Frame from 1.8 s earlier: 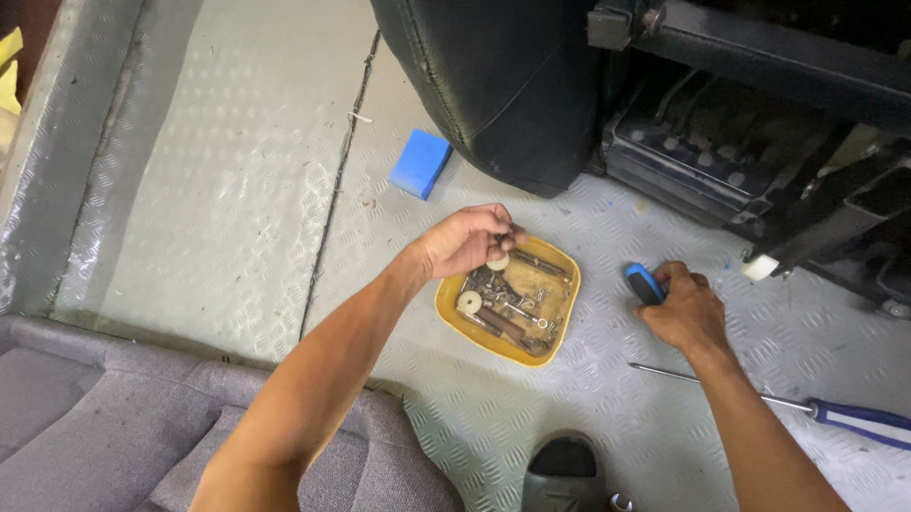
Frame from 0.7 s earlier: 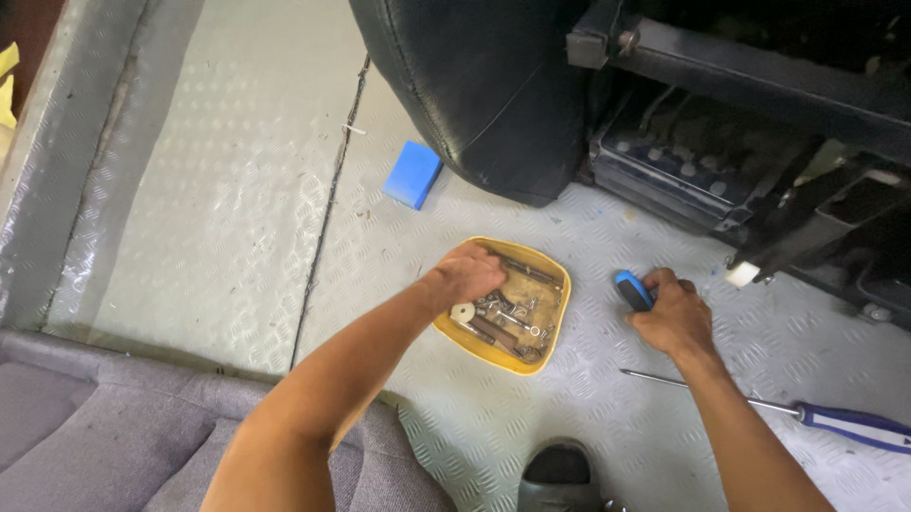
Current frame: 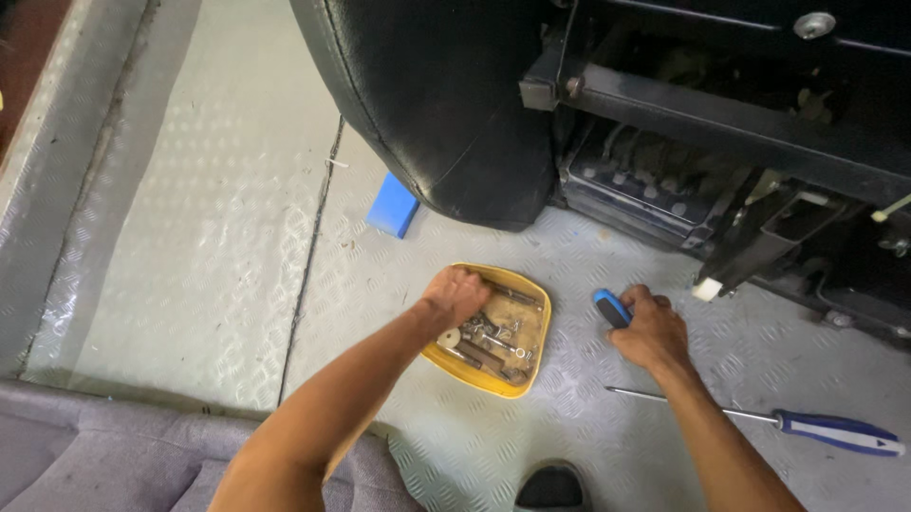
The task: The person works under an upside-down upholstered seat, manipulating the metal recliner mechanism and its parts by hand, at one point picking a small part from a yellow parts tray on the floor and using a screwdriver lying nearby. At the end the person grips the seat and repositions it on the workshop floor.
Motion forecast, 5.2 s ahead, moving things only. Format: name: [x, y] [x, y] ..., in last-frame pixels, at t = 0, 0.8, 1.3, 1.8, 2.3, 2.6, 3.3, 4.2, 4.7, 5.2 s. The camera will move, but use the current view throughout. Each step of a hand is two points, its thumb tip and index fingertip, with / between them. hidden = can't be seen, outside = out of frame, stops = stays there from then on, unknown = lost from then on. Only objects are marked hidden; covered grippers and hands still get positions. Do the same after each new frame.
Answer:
white plastic washer: hidden [464, 290] [494, 304] [494, 304] [494, 304] [494, 304] [494, 304] [494, 304] [510, 317] [510, 325]
white plastic washer: [450, 338] [450, 338] [450, 338] [464, 320] [480, 299] [485, 299] [485, 299] [480, 310] [499, 314] [503, 324]
left hand: [472, 300]/[475, 293] [477, 267]/[481, 272] [462, 300]/[459, 295] [448, 316]/[447, 304] [488, 298]/[478, 291] [481, 252]/[446, 269] [489, 209]/[470, 184] [478, 320]/[467, 290] [500, 330]/[486, 314] [502, 330]/[489, 326]

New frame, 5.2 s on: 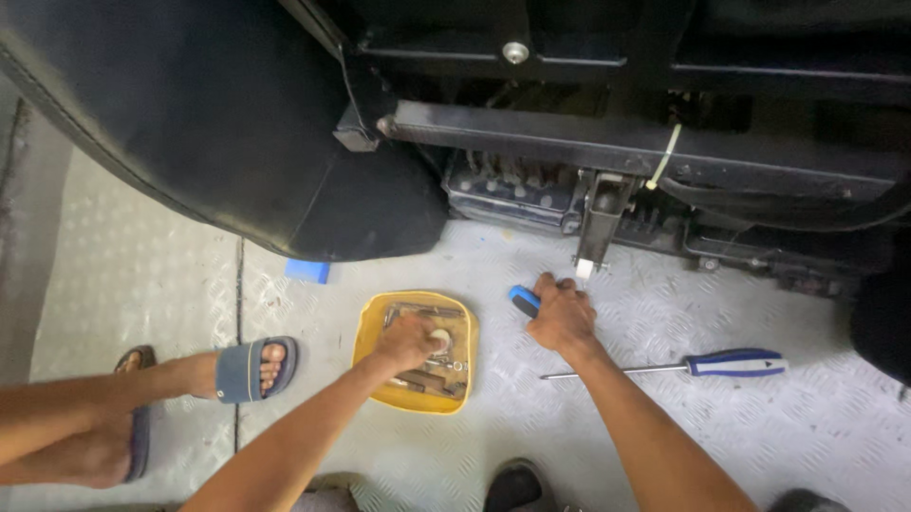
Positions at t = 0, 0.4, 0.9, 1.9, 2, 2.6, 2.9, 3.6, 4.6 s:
white plastic washer: [441, 340] [428, 323] [440, 309] [443, 291] [442, 291] [446, 295] [449, 296] [459, 296] [442, 324]
white plastic washer: [438, 340] [425, 325] [438, 312] [444, 269] [443, 269] [447, 273] [447, 274] [455, 294] [435, 323]
left hand: [442, 345]/[430, 344] [429, 330]/[418, 333] [442, 314]/[433, 318] [435, 267]/[436, 294] [435, 267]/[435, 294] [438, 270]/[439, 297] [440, 275]/[443, 299] [449, 295]/[447, 301] [433, 351]/[433, 351]

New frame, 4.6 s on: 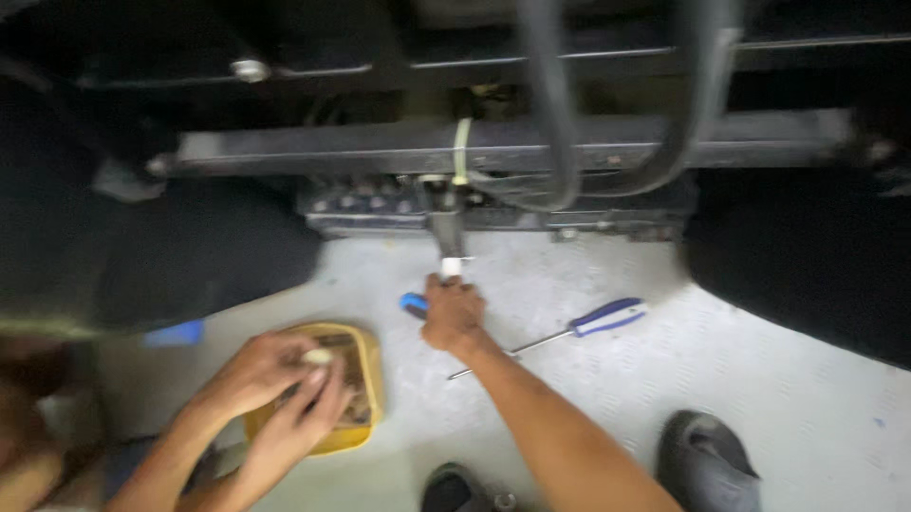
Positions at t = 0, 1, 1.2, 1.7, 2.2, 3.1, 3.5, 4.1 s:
left hand: [327, 384]/[329, 383] [354, 365]/[340, 364] [351, 362]/[336, 363] [348, 365]/[336, 365] [341, 378]/[324, 373] [264, 231]/[248, 199] [237, 229]/[244, 231] [256, 220]/[252, 220]

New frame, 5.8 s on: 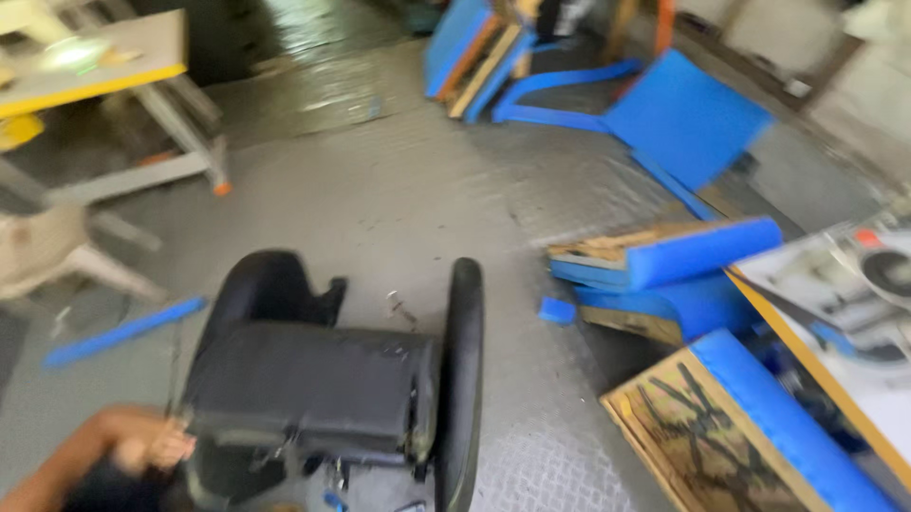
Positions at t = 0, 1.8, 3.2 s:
black upholstered recliner seat: [327, 391] [327, 391] [363, 431]
left hand: [204, 464]/[203, 464] [488, 314]/[490, 325] [484, 293]/[485, 282]

